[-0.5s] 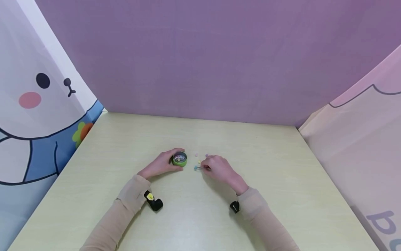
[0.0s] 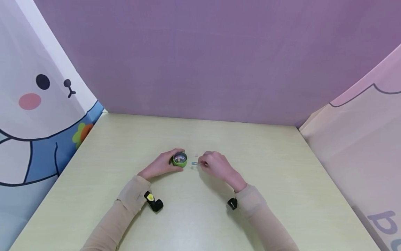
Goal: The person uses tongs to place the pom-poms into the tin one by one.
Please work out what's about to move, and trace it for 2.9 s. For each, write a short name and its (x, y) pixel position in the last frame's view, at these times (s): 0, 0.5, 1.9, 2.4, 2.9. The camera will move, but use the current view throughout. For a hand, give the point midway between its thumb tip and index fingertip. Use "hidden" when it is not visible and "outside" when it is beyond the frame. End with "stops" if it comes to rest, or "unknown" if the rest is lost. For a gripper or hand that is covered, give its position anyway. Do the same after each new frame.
small metal tongs: (199, 164) (196, 161) (191, 159) (192, 159) (195, 159)
blue pom-pom: (193, 164) (190, 160) (183, 159) hidden hidden
right hand: (200, 165) (196, 162) (189, 160) (191, 160) (195, 160)

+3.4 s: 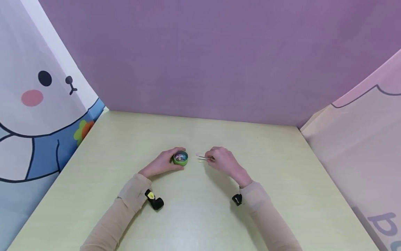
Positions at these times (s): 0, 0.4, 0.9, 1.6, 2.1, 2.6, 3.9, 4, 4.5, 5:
small metal tongs: (206, 158) (212, 160) (215, 161) (215, 161) (215, 161) (213, 160) (198, 157) (196, 157) (192, 158) (191, 159)
blue pom-pom: hidden (208, 161) (208, 161) (208, 161) (208, 161) (207, 159) (191, 156) (189, 156) (186, 157) (184, 158)
right hand: (206, 161) (211, 162) (215, 162) (215, 162) (215, 164) (214, 161) (196, 157) (195, 158) (191, 158) (190, 159)

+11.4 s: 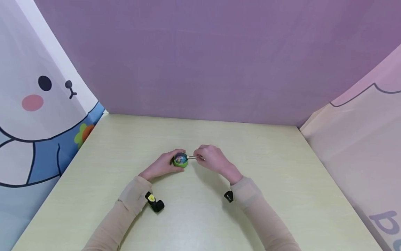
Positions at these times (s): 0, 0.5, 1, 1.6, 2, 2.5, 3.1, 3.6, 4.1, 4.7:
small metal tongs: (196, 158) (192, 159) (193, 159) (198, 157) (205, 155) (213, 155) stops
right hand: (195, 158) (190, 159) (192, 159) (197, 158) (205, 157) (213, 158) stops

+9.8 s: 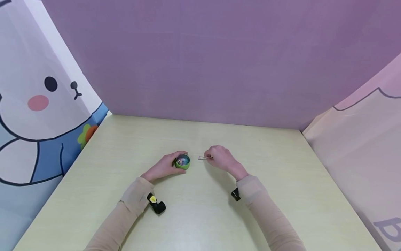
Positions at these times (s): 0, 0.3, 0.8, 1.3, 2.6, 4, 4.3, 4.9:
small metal tongs: (206, 158) (206, 158) (206, 158) (205, 158) (201, 154) (190, 159) (190, 159) (193, 159)
pink pom-pom: (199, 158) (199, 158) (200, 158) (200, 158) (195, 154) (184, 159) (184, 160) hidden
right hand: (207, 160) (206, 159) (206, 160) (206, 160) (201, 155) (188, 159) (187, 159) (192, 159)

